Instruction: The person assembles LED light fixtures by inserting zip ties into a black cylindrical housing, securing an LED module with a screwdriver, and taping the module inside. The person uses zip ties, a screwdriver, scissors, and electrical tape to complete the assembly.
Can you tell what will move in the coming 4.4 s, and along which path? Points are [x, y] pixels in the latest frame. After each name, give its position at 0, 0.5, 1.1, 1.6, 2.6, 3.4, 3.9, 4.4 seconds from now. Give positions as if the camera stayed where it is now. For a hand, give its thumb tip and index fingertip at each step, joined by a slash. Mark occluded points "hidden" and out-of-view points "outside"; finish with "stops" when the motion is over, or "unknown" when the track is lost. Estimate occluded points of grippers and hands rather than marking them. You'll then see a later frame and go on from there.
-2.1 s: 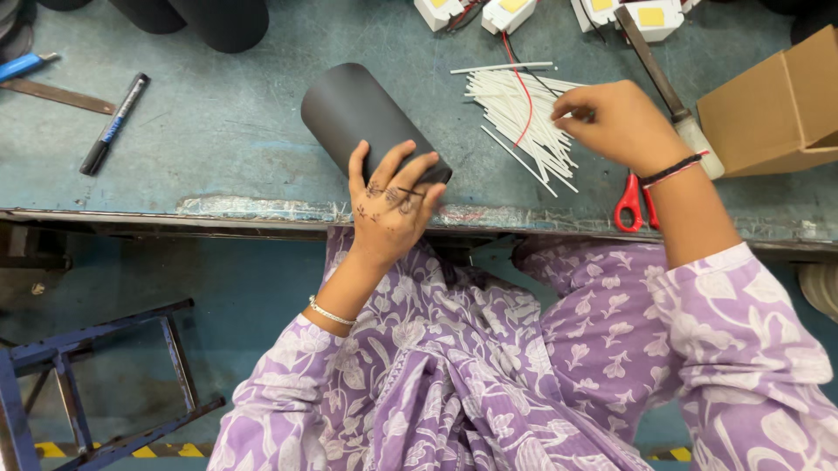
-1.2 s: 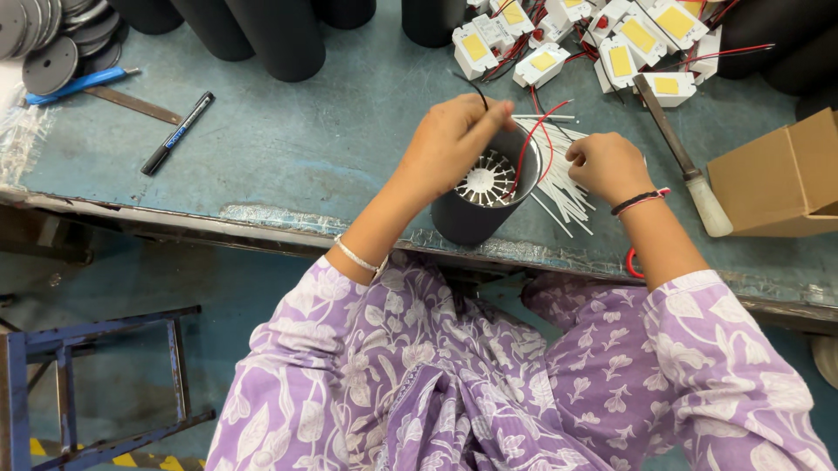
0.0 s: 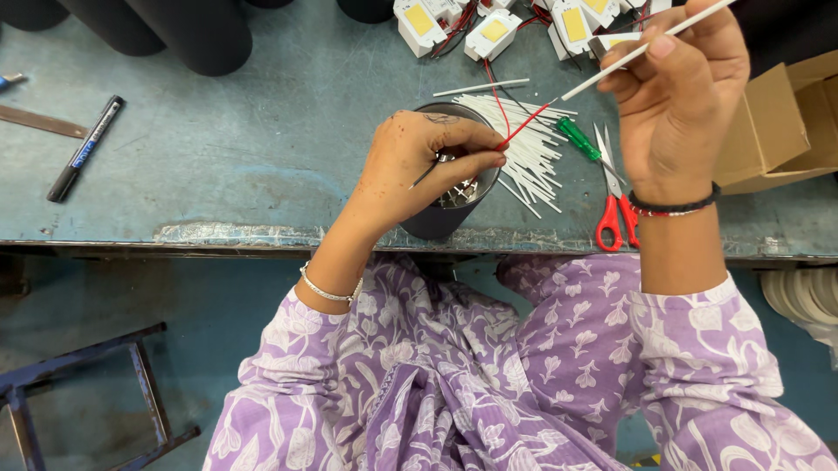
thin white sleeve tube: [647, 48] [630, 55] [626, 56] [647, 50] [626, 61] [594, 81] [554, 119] [551, 107]
left hand: [495, 159]/[497, 142] [497, 161]/[498, 144] [496, 161]/[497, 143] [501, 165]/[500, 148] [497, 163]/[499, 147] [500, 164]/[501, 146] [491, 168]/[497, 151] [481, 183]/[483, 153]
right hand: [665, 37]/[676, 19] [641, 49]/[652, 34] [646, 45]/[657, 35] [665, 42]/[678, 27] [658, 42]/[659, 40] [587, 91]/[598, 60] [503, 154]/[504, 138] [507, 151]/[510, 125]

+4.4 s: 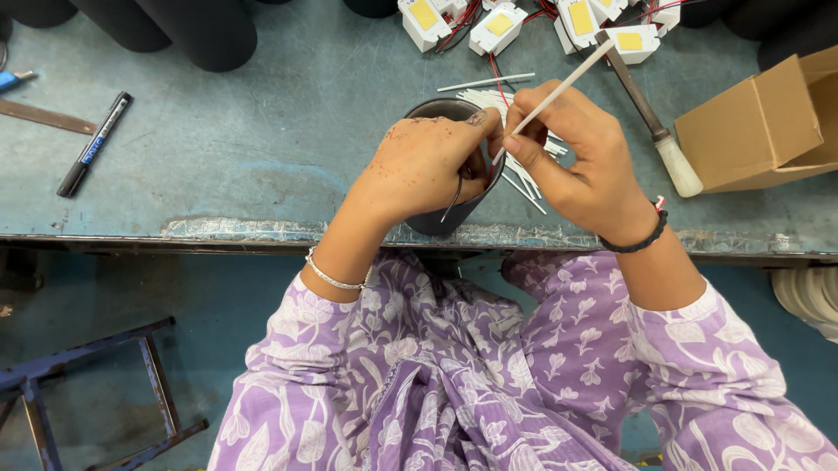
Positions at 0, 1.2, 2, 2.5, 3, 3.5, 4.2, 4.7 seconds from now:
black cylindrical housing: [448, 175] [452, 175] [460, 161] [458, 170] [451, 172] stops
thin white sleeve tube: [553, 97] [518, 149] [514, 159] stops
thin white sleeve tube: hidden hidden hidden hidden [633, 47] [637, 43] [635, 41] [617, 55]
left hand: [482, 175]/[484, 145] [474, 144]/[477, 133] [455, 127]/[450, 116] [469, 95]/[484, 81] [474, 131]/[479, 123] [489, 138]/[489, 128] [488, 138]/[488, 128] [494, 135]/[493, 123]
right hand: [508, 142]/[511, 115] [497, 177]/[498, 158] [541, 141]/[533, 121] [573, 143]/[563, 126] [617, 61]/[622, 44] [596, 68]/[600, 51] [593, 68]/[603, 40] [544, 100]/[549, 88]

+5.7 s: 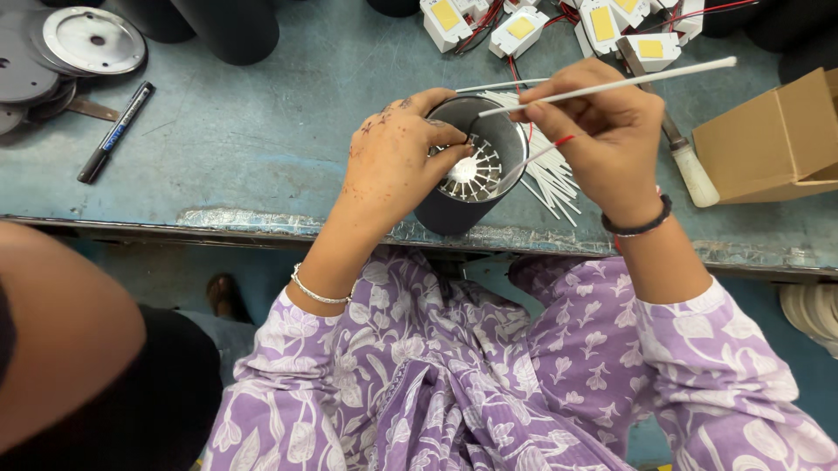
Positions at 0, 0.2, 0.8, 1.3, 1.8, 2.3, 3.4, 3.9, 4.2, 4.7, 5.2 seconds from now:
thin white sleeve tube: [608, 86] [553, 82] [503, 112] [531, 111] [481, 114] [483, 90] [487, 95] [495, 99] [476, 112] [458, 84] [463, 87]
left hand: [465, 152]/[461, 143] [466, 148]/[462, 136] [429, 142]/[427, 128] [425, 125]/[427, 123] [433, 137]/[429, 127] [429, 137]/[424, 134] [430, 129]/[431, 122] [436, 141]/[432, 130] [431, 135]/[429, 132] [427, 138]/[428, 130] [433, 130]/[427, 121]
right hand: [530, 103]/[528, 90] [524, 99]/[534, 83] [470, 140]/[465, 126] [482, 121]/[479, 103] [462, 136]/[452, 115] [458, 123]/[456, 108] [460, 126]/[451, 97] [479, 111]/[474, 76] [472, 127]/[458, 98] [449, 119]/[448, 99] [452, 124]/[445, 110]

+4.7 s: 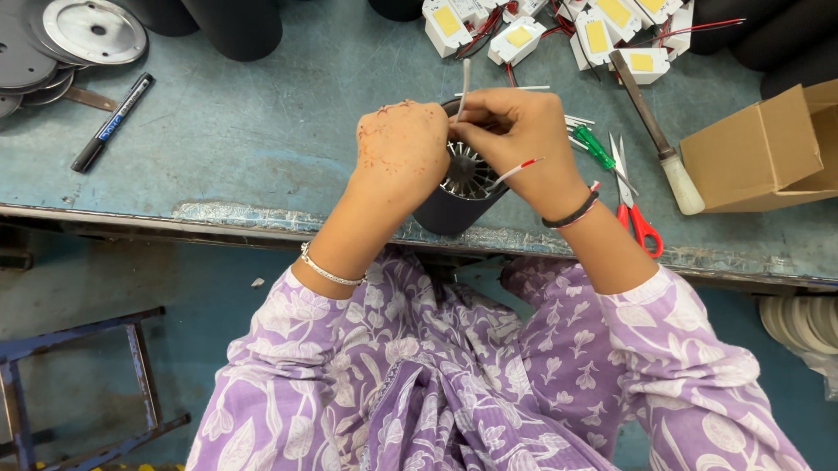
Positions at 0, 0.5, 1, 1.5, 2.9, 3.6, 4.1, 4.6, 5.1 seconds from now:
black cylindrical housing: [458, 170] [461, 171] [466, 178] [468, 185] [382, 124] [371, 126] [377, 127] [374, 130] [393, 130]
thin white sleeve tube: [465, 90] [470, 93] [477, 105] [489, 105] hidden hidden hidden hidden hidden
white LED module with yellow label and wires: [516, 41] [516, 41] [516, 41] [516, 41] [516, 41] [536, 38] [585, 69] [483, 202] [477, 198]
left hand: [432, 142]/[432, 135] [437, 135]/[432, 126] [449, 134]/[472, 78] [496, 97]/[493, 83] [451, 219]/[458, 206] [450, 214]/[458, 194] [448, 211]/[453, 198] [444, 211]/[450, 198] [444, 217]/[441, 212]
right hand: [456, 124]/[455, 105] [459, 128]/[453, 115] [454, 132]/[466, 126] [456, 141]/[469, 132] [459, 153]/[469, 125] outside [599, 61]/[591, 63] [479, 174]/[473, 179] [595, 128]/[600, 106]

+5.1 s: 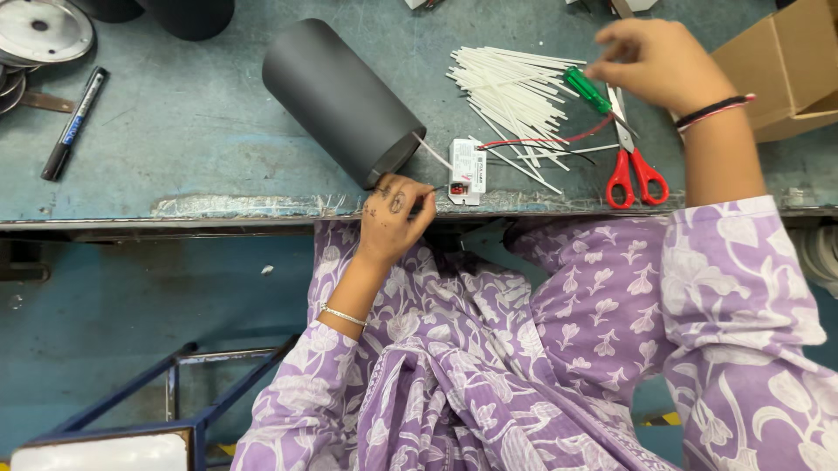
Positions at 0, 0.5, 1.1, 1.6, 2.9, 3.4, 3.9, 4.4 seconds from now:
thin white sleeve tube: [435, 153] [435, 153] [435, 153] [435, 153] [435, 153] [439, 148] [438, 157] [418, 181]
green-handled screwdriver: [592, 96] [579, 87] [528, 147] [505, 160] [522, 148] [567, 131] [552, 138] [511, 164]
left hand: [432, 194]/[428, 190] [443, 201]/[439, 196] [443, 197]/[442, 191] [447, 201]/[442, 194] [448, 195]/[443, 193] [467, 183]/[474, 177] [471, 198]/[474, 189] [459, 212]/[458, 201]
right hand: [595, 73]/[600, 44] [584, 103]/[586, 67] [544, 99]/[533, 148] [504, 117]/[516, 168] [521, 103]/[534, 153] [580, 75]/[577, 140] [557, 89]/[560, 144] [502, 123]/[517, 169]

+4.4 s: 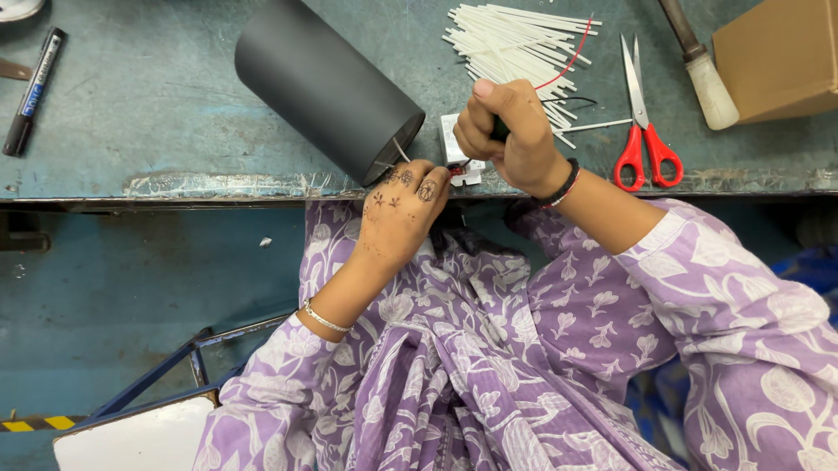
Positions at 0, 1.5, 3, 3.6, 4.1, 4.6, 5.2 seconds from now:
black cylindrical housing: [329, 89] [329, 89] [329, 89] [330, 58] [342, 59] stops
thin white sleeve tube: [402, 152] [404, 141] [396, 131] [423, 127] [398, 105] [410, 122] [425, 108]
white LED module with yellow label and wires: [460, 148] [463, 147] [456, 146] [459, 157] [450, 115] [455, 134] [457, 144]
green-handled screwdriver: [498, 131] [497, 133] [606, 32] [631, 86] stops
open cardboard box: [780, 59] [780, 59] [780, 59] [780, 59] [780, 59] [780, 59] outside
left hand: [449, 184]/[447, 172] [437, 179]/[443, 167] [429, 182]/[442, 167] [404, 133]/[410, 108] [432, 158]/[414, 127] [460, 180]/[443, 156] [791, 78]/[788, 75]
right hand: [489, 83]/[509, 135] [490, 87]/[507, 138] [584, 55]/[601, 29] [479, 164]/[446, 133] [467, 125]/[436, 76] [460, 155]/[451, 114] [451, 145]/[441, 135]

